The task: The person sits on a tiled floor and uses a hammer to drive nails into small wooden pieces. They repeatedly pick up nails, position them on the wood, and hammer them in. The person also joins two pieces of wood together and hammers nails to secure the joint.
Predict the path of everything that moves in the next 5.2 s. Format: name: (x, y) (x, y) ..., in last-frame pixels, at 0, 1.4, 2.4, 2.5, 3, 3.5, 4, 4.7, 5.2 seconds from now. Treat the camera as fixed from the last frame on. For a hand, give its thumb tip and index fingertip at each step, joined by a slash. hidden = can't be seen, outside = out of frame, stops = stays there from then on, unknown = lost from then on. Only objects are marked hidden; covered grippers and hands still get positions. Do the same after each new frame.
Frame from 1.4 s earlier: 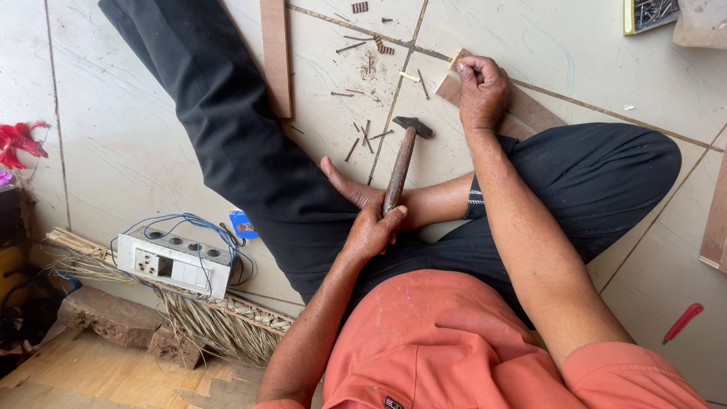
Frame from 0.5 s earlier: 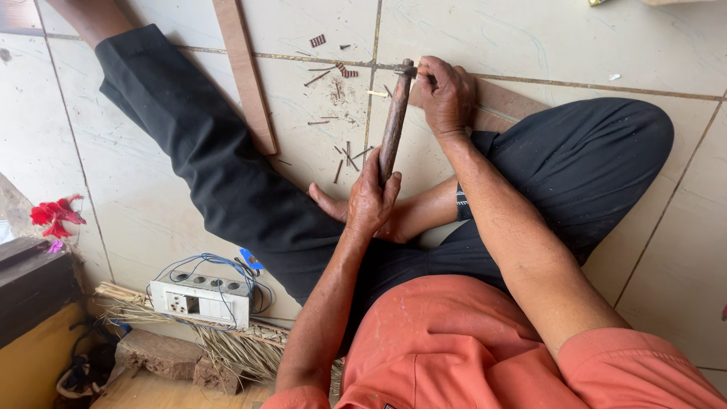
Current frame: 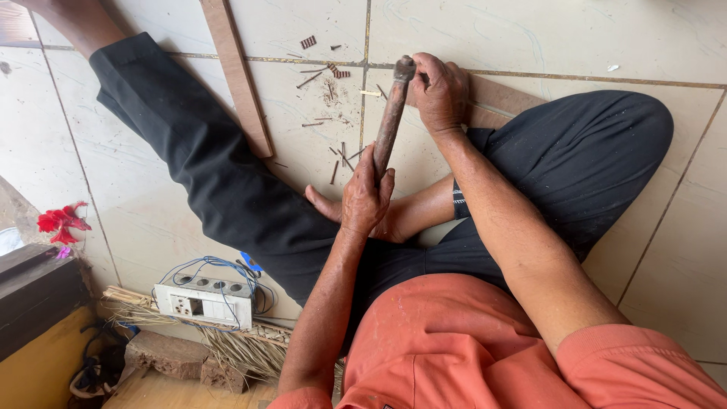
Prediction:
hammer with wooden handle: (389, 125) (392, 121) (359, 207) (357, 212) (367, 209) (377, 205) (378, 201) stops
plywood strip: (495, 93) (502, 94) (471, 104) stops
plywood strip: (485, 116) (485, 116) (485, 116) (485, 116) (485, 116) (485, 116) (478, 131) stops
small nail: hidden hidden hidden hidden (357, 130) (415, 113) (399, 104) stops
left hand: (389, 171)/(369, 141) (389, 164)/(369, 136) (362, 238)/(364, 222) (360, 241)/(362, 224) (371, 246)/(370, 226) (380, 243)/(379, 225) stops
right hand: (416, 74)/(416, 57) (431, 69)/(431, 59) (311, 136)/(311, 129) (310, 132)/(313, 130) (369, 136)/(360, 135) (416, 113)/(415, 109) (401, 104)/(403, 97) (396, 105)/(399, 100) (396, 106)/(398, 101)

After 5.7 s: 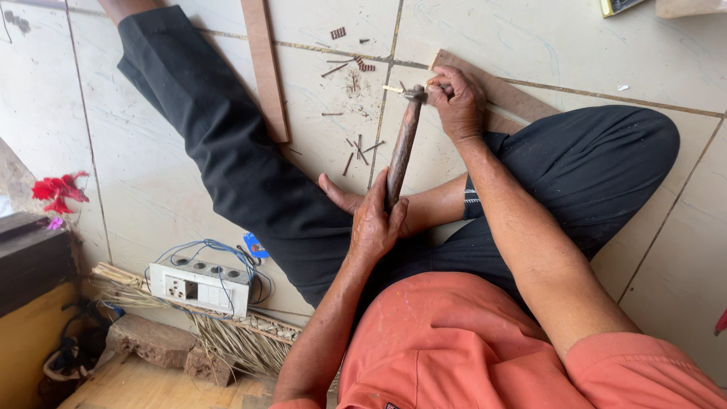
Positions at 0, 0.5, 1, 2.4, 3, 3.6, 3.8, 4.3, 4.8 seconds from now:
hammer with wooden handle: (402, 150) (422, 123) (416, 119) (388, 167) (406, 167) (393, 197) (398, 186) stops
plywood strip: (495, 119) (509, 120) (510, 120) (493, 124) (450, 125) (450, 125) (450, 125) (480, 128) (479, 127)
small nail: hidden hidden hidden hidden hidden hidden (410, 98) (424, 94) (422, 94)
left hand: (404, 198)/(384, 167) (417, 172)/(399, 140) (410, 172)/(391, 140) (390, 211)/(374, 186) (397, 220)/(391, 211) (395, 226)/(386, 201) stops
right hand: (433, 88)/(437, 70) (437, 85)/(446, 69) (434, 95)/(443, 69) (433, 104)/(448, 65) (294, 156)/(299, 149) (333, 125)/(325, 120) (410, 99)/(408, 93) (426, 96)/(428, 93) (425, 96)/(427, 92)

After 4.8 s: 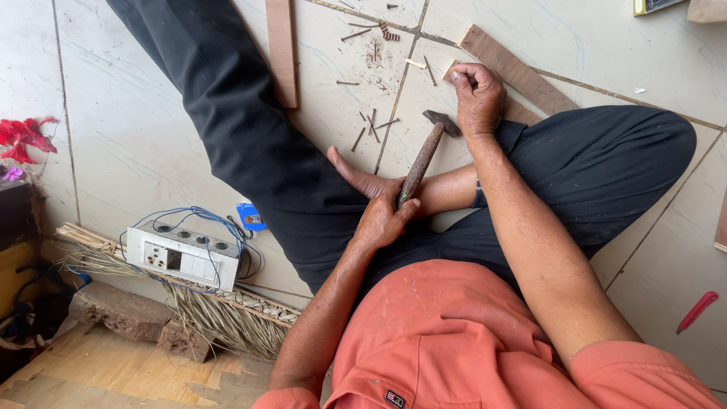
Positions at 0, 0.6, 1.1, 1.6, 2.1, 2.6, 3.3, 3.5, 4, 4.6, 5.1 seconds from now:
hammer with wooden handle: (421, 161) (415, 147) (427, 122) (429, 120) (433, 123) (431, 107) (442, 110) (436, 110) (404, 142) (381, 143) (356, 132)
plywood strip: (519, 73) (519, 73) (519, 73) (519, 73) (519, 73) (519, 73) (519, 73) (519, 73) (519, 73) (553, 59) (461, 56)
plywood strip: (513, 110) (520, 110) (525, 112) (524, 110) (530, 111) (529, 110) (533, 109) (530, 110) (518, 106) (546, 92) (455, 60)
left hand: (417, 202)/(406, 177) (410, 197)/(393, 163) (417, 166)/(400, 163) (420, 158)/(398, 161) (419, 163)/(400, 160) (419, 156)/(403, 152) (424, 155)/(405, 147) (423, 152)/(403, 141) (403, 182)/(390, 179) (390, 176)/(380, 171) (377, 164)/(377, 168)
right hand: (454, 74)/(458, 69) (451, 79)/(455, 73) (455, 81)/(462, 66) (452, 82)/(461, 68) (461, 95)/(485, 53) (461, 92)/(484, 54) (462, 90)/(483, 55) (462, 91)/(480, 58) (459, 92)/(478, 53) (503, 86)/(481, 42) (473, 79)/(462, 35)

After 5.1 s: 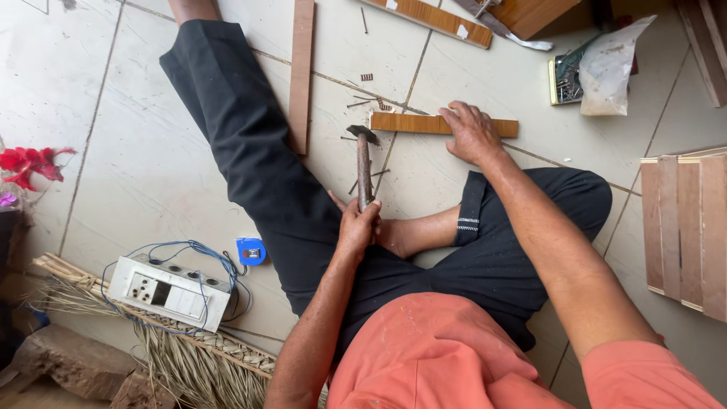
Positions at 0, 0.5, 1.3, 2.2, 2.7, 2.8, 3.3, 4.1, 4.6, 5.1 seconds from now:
plywood strip: (441, 126) (438, 51) (444, 59) hidden hidden hidden hidden hidden hidden hidden
plywood strip: (441, 123) (437, 47) (445, 53) (485, 165) (501, 159) (503, 154) (462, 147) (499, 147) (491, 147) (493, 147)
laminated wood strip with white patches: (429, 16) (429, 16) (418, 19) (494, 135) (504, 134) (504, 134) (504, 134) (511, 127) (503, 130) (504, 129)
left hand: (378, 201)/(376, 205) (380, 191)/(379, 193) (378, 188)/(367, 180) (438, 173)/(434, 162) (446, 129)/(435, 100) (449, 168)/(439, 139) (404, 170)/(405, 146) (448, 143)/(451, 120) (430, 142)/(420, 116) (430, 140)/(422, 117)
right hand: (451, 141)/(442, 109) (436, 62)/(438, 40) (442, 73)/(445, 56) (486, 154)/(473, 150) (503, 150)/(489, 143) (500, 145)/(485, 138) (492, 154)/(484, 147) (462, 144)/(482, 111) (458, 155)/(472, 114) (458, 155)/(475, 113)

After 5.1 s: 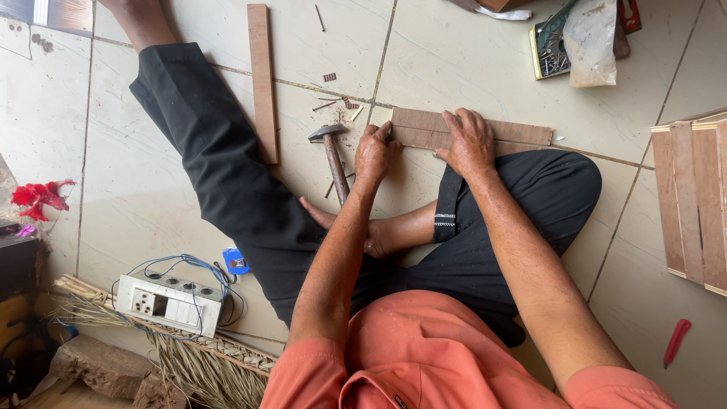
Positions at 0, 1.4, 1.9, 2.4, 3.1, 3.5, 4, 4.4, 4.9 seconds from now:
hammer with wooden handle: (336, 172) (336, 172) (336, 172) (336, 172) (336, 173) (272, 174) (252, 189) (262, 190) (334, 198)
plywood strip: (466, 143) (435, 157) (434, 156) (429, 154) (424, 152) stops
laminated wood strip with white patches: (469, 126) (438, 137) (436, 136) (426, 133) (418, 127) (426, 135) stops
left hand: (399, 143)/(389, 119) (400, 155)/(398, 132) (401, 152)/(400, 131) (400, 148)/(399, 126) (342, 167)/(323, 160) (282, 177)/(272, 160) (263, 193)/(254, 174) (273, 191)/(263, 171) (341, 195)/(337, 182)
right hand: (432, 155)/(444, 109) (433, 180)/(454, 140) (430, 178)/(441, 129) (430, 174)/(440, 127) (422, 157)/(431, 123) (407, 151)/(403, 135) (340, 106)/(344, 111) (347, 122)/(352, 120) (417, 159)/(414, 147)

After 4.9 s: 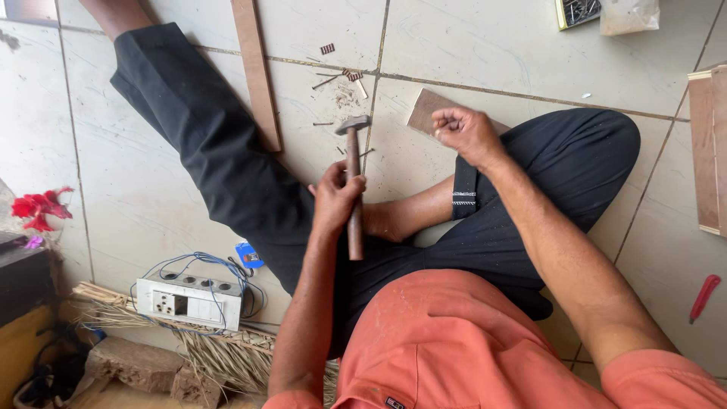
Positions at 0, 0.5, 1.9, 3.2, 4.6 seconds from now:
hammer with wooden handle: (353, 182) (381, 179) (383, 178) (413, 125) (412, 119)
laminated wood strip with white patches: (445, 107) (445, 107) (486, 122) stops
small metal fastener: (435, 125) (436, 80) (427, 88) (429, 85) hidden
left hand: (360, 178)/(353, 164) (389, 179)/(377, 164) (392, 179)/(378, 163) (410, 169)/(391, 143) (405, 165)/(389, 136)
right hand: (438, 131)/(433, 118) (436, 82)/(435, 79) (426, 92)/(426, 88) (422, 93)/(429, 74) (446, 82)/(449, 52)

